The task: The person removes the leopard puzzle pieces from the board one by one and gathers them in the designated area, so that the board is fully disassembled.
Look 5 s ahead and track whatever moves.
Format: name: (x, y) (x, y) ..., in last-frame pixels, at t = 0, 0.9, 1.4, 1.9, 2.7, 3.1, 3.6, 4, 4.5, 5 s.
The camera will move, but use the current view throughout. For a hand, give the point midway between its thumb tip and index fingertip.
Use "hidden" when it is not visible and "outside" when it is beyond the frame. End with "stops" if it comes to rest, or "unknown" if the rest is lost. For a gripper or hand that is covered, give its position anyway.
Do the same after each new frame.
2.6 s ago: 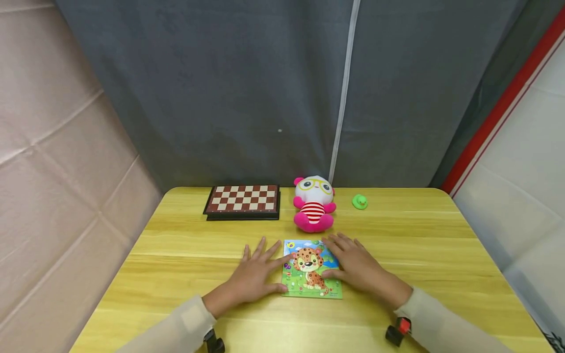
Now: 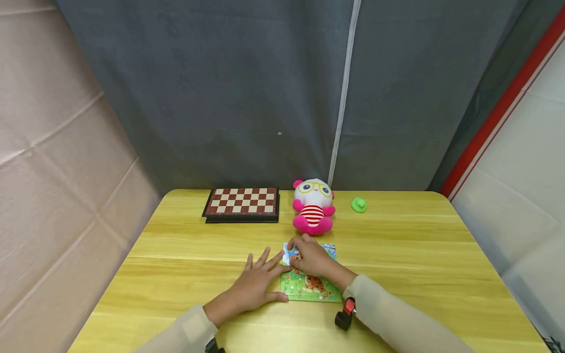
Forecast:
puzzle corner piece with yellow bird and leopard ear: (291, 251) (291, 251) (291, 252) (291, 252) (293, 251) (294, 251) (295, 251) (298, 251) (312, 253) (327, 251)
right hand: (288, 258) (288, 258) (288, 258) (288, 258) (290, 256) (291, 256) (293, 252) (298, 251) (310, 252) (326, 248)

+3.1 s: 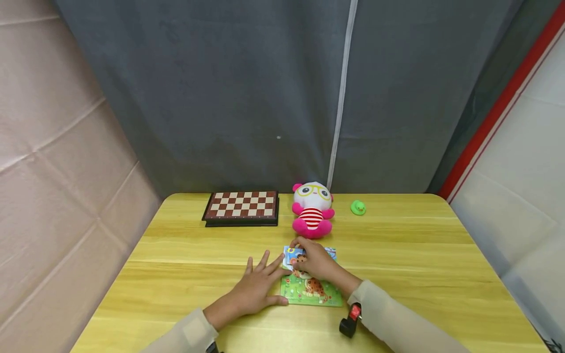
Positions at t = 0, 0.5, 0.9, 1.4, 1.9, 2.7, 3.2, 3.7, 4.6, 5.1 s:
puzzle corner piece with yellow bird and leopard ear: (294, 254) (295, 254) (297, 254) (311, 255) (326, 254) (347, 247) stops
right hand: (291, 259) (293, 255) (298, 254) (309, 255) (325, 250) (346, 245) (348, 243) (348, 244) (348, 244) (343, 248)

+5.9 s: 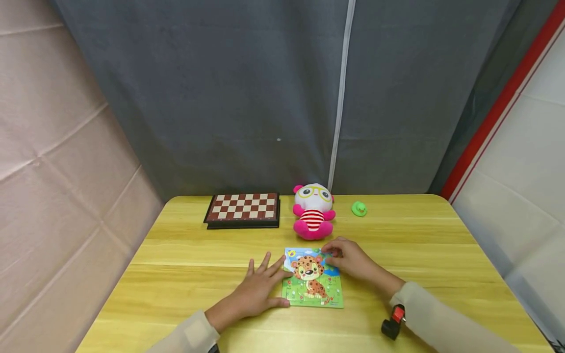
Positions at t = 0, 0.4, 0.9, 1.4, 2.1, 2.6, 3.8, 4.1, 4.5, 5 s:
right hand: (323, 258) (311, 261) (301, 264) (302, 267) (301, 267) (301, 267) (303, 261) (303, 261) (307, 259) (321, 257)

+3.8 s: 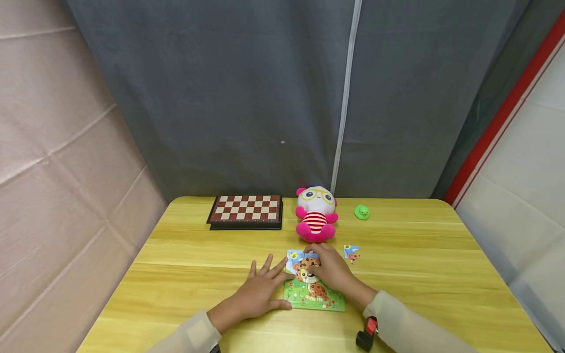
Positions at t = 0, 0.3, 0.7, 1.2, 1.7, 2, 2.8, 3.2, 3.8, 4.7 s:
puzzle edge piece with leopard forehead: (310, 260) (311, 260) (312, 261) (322, 262) (343, 257) (358, 253) (372, 251) stops
right hand: (305, 263) (305, 263) (309, 261) (323, 260) (344, 254) (358, 250) (373, 248) stops

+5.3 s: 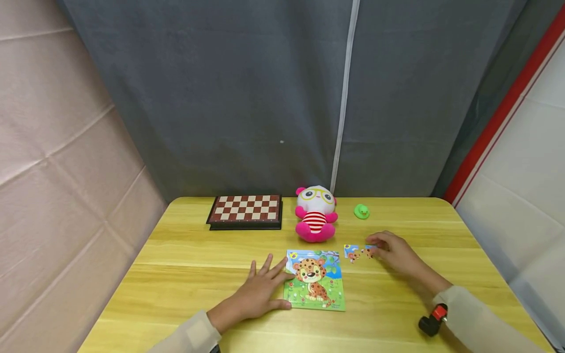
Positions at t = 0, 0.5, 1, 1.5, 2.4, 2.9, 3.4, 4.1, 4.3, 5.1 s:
right hand: (370, 246) (356, 251) (339, 255) (325, 265) (321, 272) (322, 272) (322, 266) (325, 263) stops

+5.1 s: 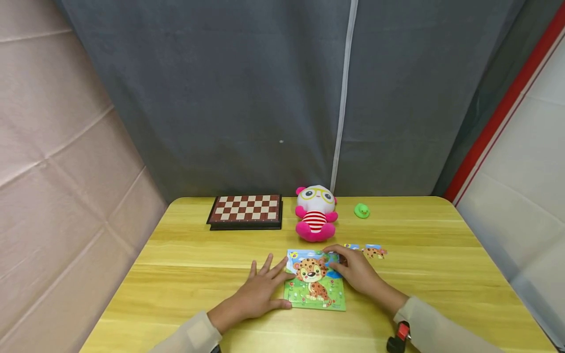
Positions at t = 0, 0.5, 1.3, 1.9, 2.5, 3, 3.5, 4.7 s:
puzzle corner piece with tree and pond: (333, 261) (343, 260) (372, 258) (394, 254) (400, 250) stops
right hand: (326, 260) (338, 256) (367, 253) (390, 249) (399, 246) stops

